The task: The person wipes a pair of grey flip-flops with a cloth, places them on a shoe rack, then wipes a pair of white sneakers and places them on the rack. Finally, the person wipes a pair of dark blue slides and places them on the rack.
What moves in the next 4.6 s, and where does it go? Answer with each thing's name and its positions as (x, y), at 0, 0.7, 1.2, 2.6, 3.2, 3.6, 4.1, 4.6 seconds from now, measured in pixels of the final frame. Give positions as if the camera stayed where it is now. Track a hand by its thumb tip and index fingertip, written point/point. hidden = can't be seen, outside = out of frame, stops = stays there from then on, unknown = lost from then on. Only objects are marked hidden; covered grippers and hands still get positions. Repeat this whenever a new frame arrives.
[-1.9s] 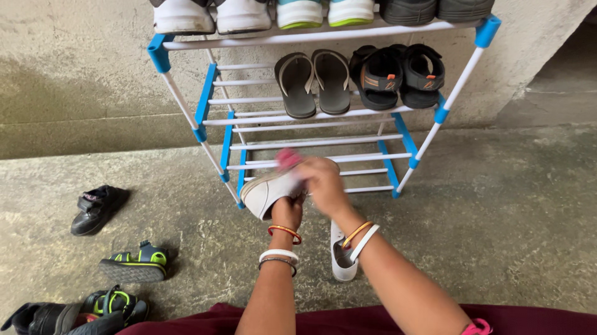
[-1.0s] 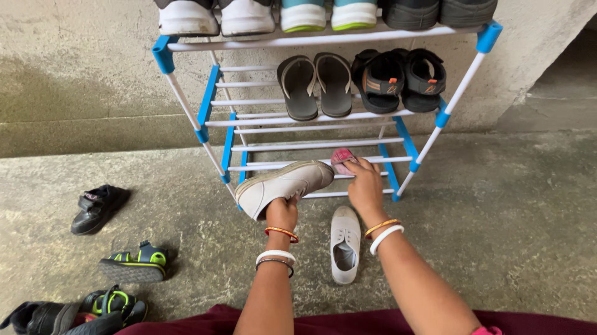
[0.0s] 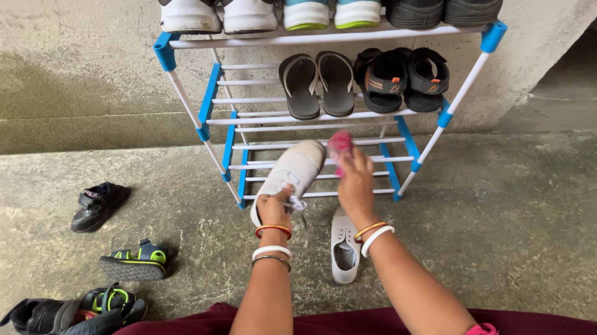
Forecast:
white lace-up sneaker: (290, 177) (268, 179) (262, 177) (302, 171) (304, 182) (280, 191) (282, 188) (290, 186)
pink cloth: (340, 147) (292, 155) (311, 182) (271, 177) (251, 217) (281, 170) (302, 166) (321, 152)
left hand: (286, 187)/(281, 185) (249, 187)/(264, 174) (244, 185)/(255, 170) (301, 191)/(302, 180) (307, 205)/(305, 200) (299, 193)/(297, 190) (308, 200)/(307, 188) (295, 180)/(299, 179)
right hand: (348, 175)/(336, 151) (307, 184)/(297, 169) (323, 202)/(312, 185) (297, 190)/(277, 187) (282, 211)/(264, 215) (297, 184)/(282, 182) (319, 177)/(308, 173) (324, 176)/(312, 165)

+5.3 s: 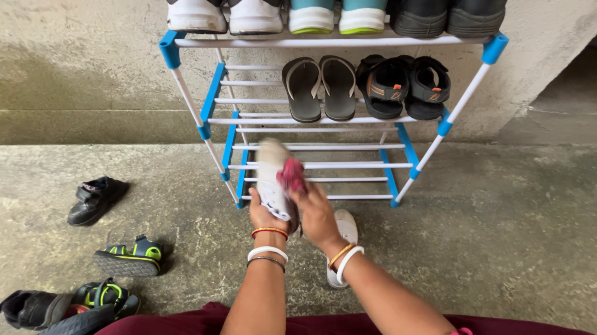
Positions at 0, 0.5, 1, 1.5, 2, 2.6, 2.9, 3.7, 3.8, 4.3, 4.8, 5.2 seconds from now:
white lace-up sneaker: (273, 181) (248, 178) (251, 180) (241, 175) (263, 155) (277, 159) (297, 163) (289, 172) (300, 167) (284, 179) (285, 171) (279, 168)
pink cloth: (292, 175) (288, 173) (291, 230) (298, 211) (312, 193) (298, 194) (326, 136) (285, 164) (265, 197) (295, 163) (335, 150) (291, 162)
left hand: (248, 187)/(268, 173) (229, 185)/(248, 165) (228, 189)/(244, 170) (226, 195)/(238, 181) (251, 167)/(264, 156) (254, 163)/(278, 153) (279, 160)/(303, 153) (308, 188)/(305, 173) (312, 190)/(310, 174) (307, 194)/(310, 177) (299, 185)/(304, 173) (311, 180)/(318, 158)
right hand: (306, 201)/(288, 189) (303, 199)/(293, 182) (297, 216)/(290, 206) (299, 197)/(300, 197) (316, 195)/(308, 182) (310, 186)/(294, 181) (326, 165)/(325, 138) (304, 174)/(286, 171) (288, 199)/(266, 200) (317, 180)/(297, 172) (356, 156)/(336, 149) (314, 172)/(290, 172)

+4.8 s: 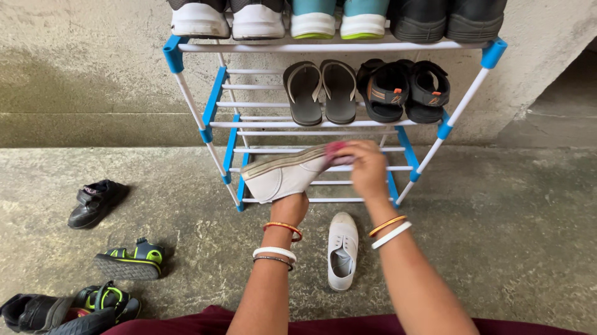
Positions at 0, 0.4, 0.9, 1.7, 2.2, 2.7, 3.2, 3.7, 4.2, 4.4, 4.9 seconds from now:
white lace-up sneaker: (287, 174) (281, 171) (287, 171) (282, 164) (283, 161) (283, 160) (281, 160) (279, 157) (281, 156) (290, 148) (280, 141)
pink cloth: (337, 153) (294, 164) (315, 153) (325, 145) (345, 143) (351, 140) (333, 128) (332, 121) (341, 116) (351, 163) (315, 144)
left hand: (301, 188)/(306, 176) (313, 183)/(320, 161) (305, 186)/(311, 167) (298, 185)/(305, 165) (298, 183)/(304, 169) (298, 177)/(302, 168) (300, 175)/(305, 163) (301, 167)/(301, 156) (301, 166)/(300, 162) (301, 164)/(298, 154) (258, 154)/(273, 141)
right hand: (358, 159)/(338, 152) (316, 174)/(293, 175) (341, 160)/(318, 154) (344, 158)/(324, 149) (362, 154)/(342, 139) (370, 151)/(354, 134) (349, 156)/(332, 138) (342, 154)/(328, 131) (351, 146)/(347, 121) (359, 156)/(359, 123) (325, 162)/(315, 140)

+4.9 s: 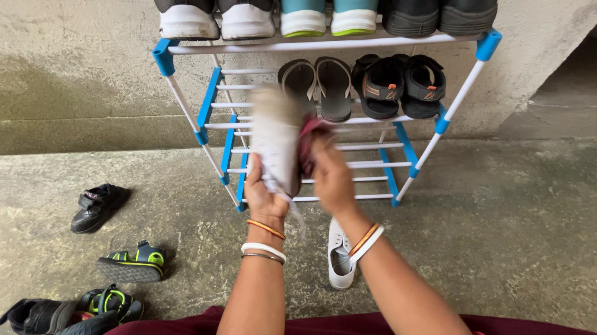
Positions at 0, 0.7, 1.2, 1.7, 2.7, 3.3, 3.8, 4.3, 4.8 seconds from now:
white lace-up sneaker: (276, 141) (258, 149) (236, 159) (232, 165) (268, 158) (262, 154) (265, 144) (286, 156) (297, 162)
pink cloth: (311, 143) (276, 159) (274, 149) (307, 163) (288, 145) (307, 142) (299, 168) (324, 130) (341, 119)
left hand: (254, 155)/(270, 141) (256, 164)/(272, 148) (234, 166)/(248, 147) (232, 169)/(239, 154) (262, 163)/(279, 147) (246, 158)/(264, 143) (244, 158)/(257, 144) (292, 170)/(298, 167) (317, 183)/(317, 179)
right hand: (321, 162)/(311, 140) (296, 178)/(279, 167) (299, 173)/(278, 167) (325, 175)/(312, 164) (303, 167)/(286, 158) (323, 169)/(313, 142) (315, 185)/(301, 167) (324, 164)/(318, 137) (351, 146)/(342, 124)

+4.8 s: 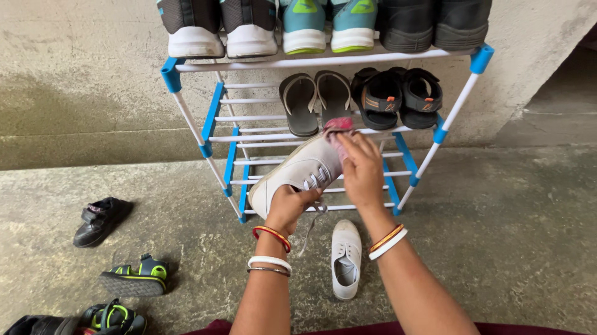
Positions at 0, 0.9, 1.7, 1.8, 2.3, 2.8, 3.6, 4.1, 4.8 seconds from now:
white lace-up sneaker: (297, 172) (284, 183) (290, 223) (287, 229) (299, 231) (304, 236) (304, 244) (311, 249) (338, 199)
white lace-up sneaker: (346, 260) (346, 260) (346, 260) (346, 260) (328, 216) (322, 216) (324, 223) (336, 235) (393, 196)
pink cloth: (339, 129) (271, 174) (370, 222) (372, 231) (373, 248) stops
left hand: (317, 193)/(316, 188) (319, 192)/(322, 175) (296, 221)/(296, 224) (293, 224)/(293, 224) (293, 230)/(295, 230) (303, 239)/(305, 237) (295, 266)/(288, 252) (300, 254)/(299, 258) (320, 198)/(318, 203)
right hand: (348, 156)/(340, 135) (296, 191)/(273, 184) (376, 230)/(370, 218) (376, 240)/(372, 230) (343, 246)/(352, 235) (342, 256)/(348, 232) (346, 256)/(336, 230) (355, 248)/(337, 229) (404, 204)/(379, 176)

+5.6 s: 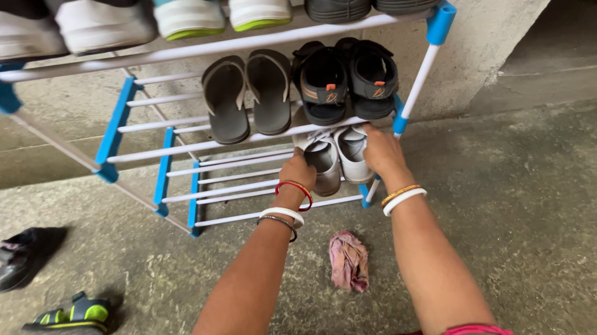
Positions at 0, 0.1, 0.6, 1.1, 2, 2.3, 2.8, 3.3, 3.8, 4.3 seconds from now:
white lace-up sneaker: (322, 163) (322, 159) (324, 157) (325, 153) (321, 151) stops
left hand: (308, 168)/(297, 148) (310, 165)/(299, 148) (313, 155)/(306, 156) (333, 174)/(298, 134) (322, 184)/(300, 145) (294, 197)/(279, 157) (173, 239)/(170, 219) (48, 276)/(41, 248) outside outside/(41, 329)
right hand: (373, 147)/(364, 126) (371, 145)/(362, 130) (365, 138)/(364, 134) (339, 152)/(345, 145) (354, 150)/(348, 132) (324, 162)/(322, 145) (252, 204)/(241, 188) (203, 260)/(189, 248) outside/(84, 323) outside/(46, 322)

